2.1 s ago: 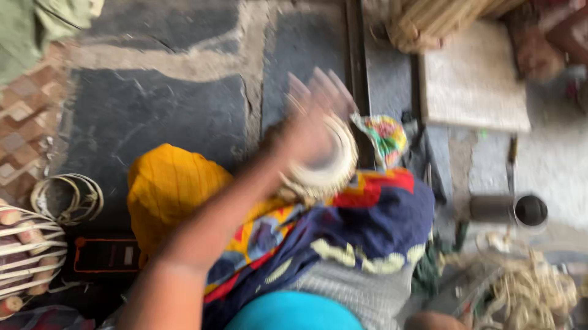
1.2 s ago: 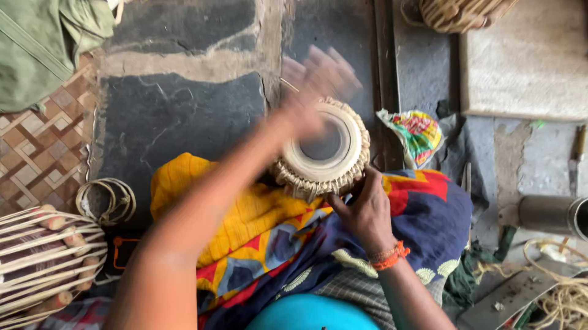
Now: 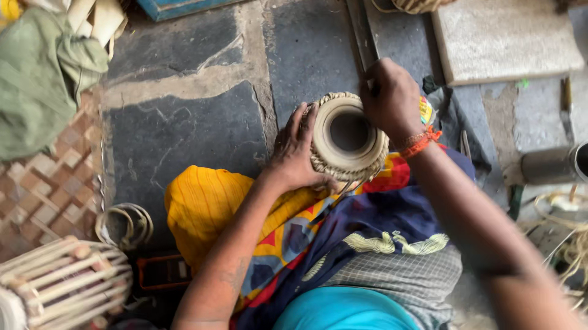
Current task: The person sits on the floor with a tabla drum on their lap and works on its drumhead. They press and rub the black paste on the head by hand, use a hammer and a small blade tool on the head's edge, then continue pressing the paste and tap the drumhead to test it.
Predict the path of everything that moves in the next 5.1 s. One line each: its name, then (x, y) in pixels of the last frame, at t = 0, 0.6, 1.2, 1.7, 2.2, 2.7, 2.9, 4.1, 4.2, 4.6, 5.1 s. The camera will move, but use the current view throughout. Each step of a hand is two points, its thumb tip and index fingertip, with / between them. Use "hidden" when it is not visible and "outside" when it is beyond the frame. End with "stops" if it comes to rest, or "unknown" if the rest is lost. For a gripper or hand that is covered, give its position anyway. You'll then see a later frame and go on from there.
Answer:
small tabla drum: (345, 139) (357, 136) (364, 139) (359, 141) (360, 140) (360, 139) (357, 146) (363, 144) (364, 132) (361, 142) (364, 136)
dark polishing stone: (372, 87) hidden hidden hidden hidden hidden hidden (398, 90) (397, 90) (394, 90) (389, 78)
left hand: (335, 182)/(311, 101) (367, 183)/(342, 100) (370, 189)/(350, 115) (370, 193)/(351, 119) (370, 193)/(348, 121) (365, 193)/(348, 122) (367, 192)/(346, 122) (371, 189)/(350, 120) (371, 191)/(354, 125) (370, 188)/(350, 119) (372, 180)/(347, 106)
right hand: (367, 106)/(363, 98) (380, 97)/(387, 93) (377, 131)/(380, 124) (389, 151)/(390, 139) (388, 158)/(388, 141) (379, 159)/(376, 141) (381, 147)/(380, 128) (379, 131)/(377, 109) (371, 155)/(365, 134) (375, 128)/(372, 105) (379, 97)/(376, 68)

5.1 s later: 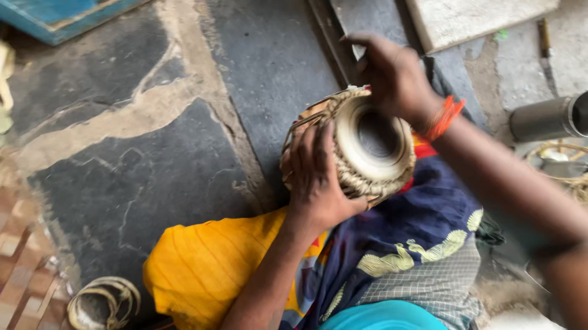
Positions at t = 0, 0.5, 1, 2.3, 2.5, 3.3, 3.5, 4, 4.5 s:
small tabla drum: (353, 147) (354, 150) (352, 153) (317, 165) (316, 165) (327, 168) (334, 160) (342, 162) (338, 171)
dark polishing stone: (367, 72) hidden hidden (323, 121) hidden hidden hidden hidden hidden
left hand: (372, 195)/(329, 123) (373, 192)/(330, 121) (374, 197)/(333, 129) (327, 202)/(265, 142) (332, 197)/(268, 158) (333, 211)/(270, 152) (339, 205)/(282, 156) (353, 209)/(289, 159) (341, 209)/(291, 162)
right hand: (360, 95)/(350, 61) (350, 92)/(338, 72) (348, 100)/(332, 92) (318, 139)/(311, 115) (310, 147)/(301, 127) (322, 176)/(322, 152) (330, 197)/(322, 178) (345, 203)/(336, 184) (341, 194)/(345, 178)

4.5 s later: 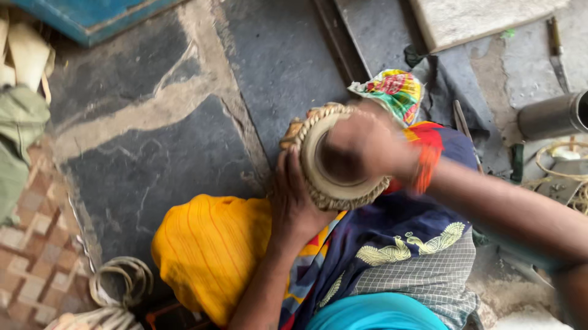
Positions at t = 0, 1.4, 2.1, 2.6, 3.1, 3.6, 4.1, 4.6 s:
small tabla drum: (338, 159) (341, 161) (347, 139) (342, 148) (333, 162) (338, 153) (345, 152) (340, 160)
left hand: (341, 198)/(293, 149) (350, 194)/(298, 146) (354, 192)/(309, 145) (349, 187)/(305, 143) (357, 204)/(294, 162) (325, 105)/(327, 91) (328, 109)/(334, 104) (327, 104)/(334, 100)
right hand: (341, 183)/(345, 168) (320, 161)/(325, 144) (321, 174)/(326, 155) (322, 181)/(330, 162) (327, 146)/(335, 136) (338, 159)/(340, 141) (352, 178)/(355, 176) (345, 174)/(349, 158)

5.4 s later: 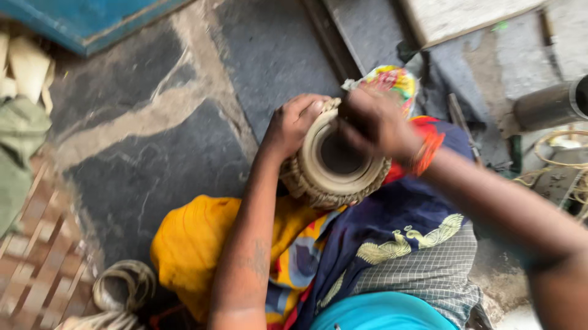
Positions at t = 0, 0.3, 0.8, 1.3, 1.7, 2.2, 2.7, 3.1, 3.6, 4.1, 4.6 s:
dark polishing stone: (347, 112) (343, 116) hidden hidden hidden hidden hidden hidden hidden hidden (321, 123)
right hand: (333, 163)/(340, 149) (334, 169)/(343, 149) (334, 196)/(343, 177) (334, 192)/(333, 166) (333, 189)/(339, 171) (330, 173)/(336, 157) (336, 161)/(335, 147) (335, 166)/(339, 151) (323, 162)/(327, 146) (321, 181)/(322, 164) (310, 150)/(314, 133)

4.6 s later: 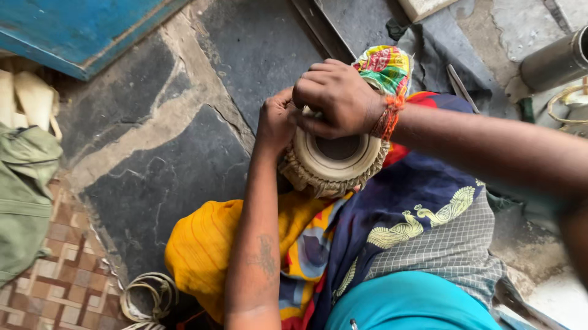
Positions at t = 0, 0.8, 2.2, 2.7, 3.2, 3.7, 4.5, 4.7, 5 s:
small tabla drum: (334, 152) (339, 134) (333, 143) (331, 137) (331, 144) (332, 141) (330, 137) (333, 143) (332, 144)
dark polishing stone: (312, 113) hidden (337, 103) hidden hidden hidden hidden hidden (325, 100)
right hand: (306, 142)/(307, 124) (295, 179)/(298, 157) (331, 150)/(335, 133) (327, 173)/(333, 156) (328, 153)/(324, 139) (322, 162)/(324, 144) (324, 159)/(323, 140) (325, 137)/(324, 117) (321, 136)/(325, 118)

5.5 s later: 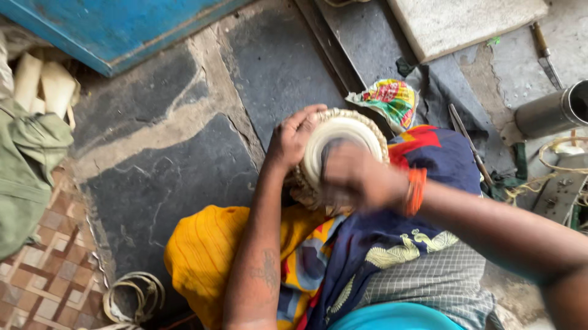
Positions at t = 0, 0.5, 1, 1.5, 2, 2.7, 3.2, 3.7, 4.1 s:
dark polishing stone: hidden hidden hidden hidden hidden (308, 127) (333, 128) (356, 128) hidden
left hand: (313, 115)/(321, 108) (313, 110)/(322, 106) (315, 113)/(322, 107) (310, 112)/(322, 109) (311, 116)/(321, 111) (306, 111)/(318, 114) (310, 114)/(307, 110) (317, 113)/(323, 104) (312, 112)/(317, 106)
right hand: (335, 182)/(335, 166) (332, 173)/(340, 156) (329, 185)/(335, 165) (325, 182)/(323, 167) (316, 180)/(306, 166) (300, 160)/(303, 146) (322, 167)/(330, 154) (348, 160)/(351, 147) (345, 184)/(347, 165)

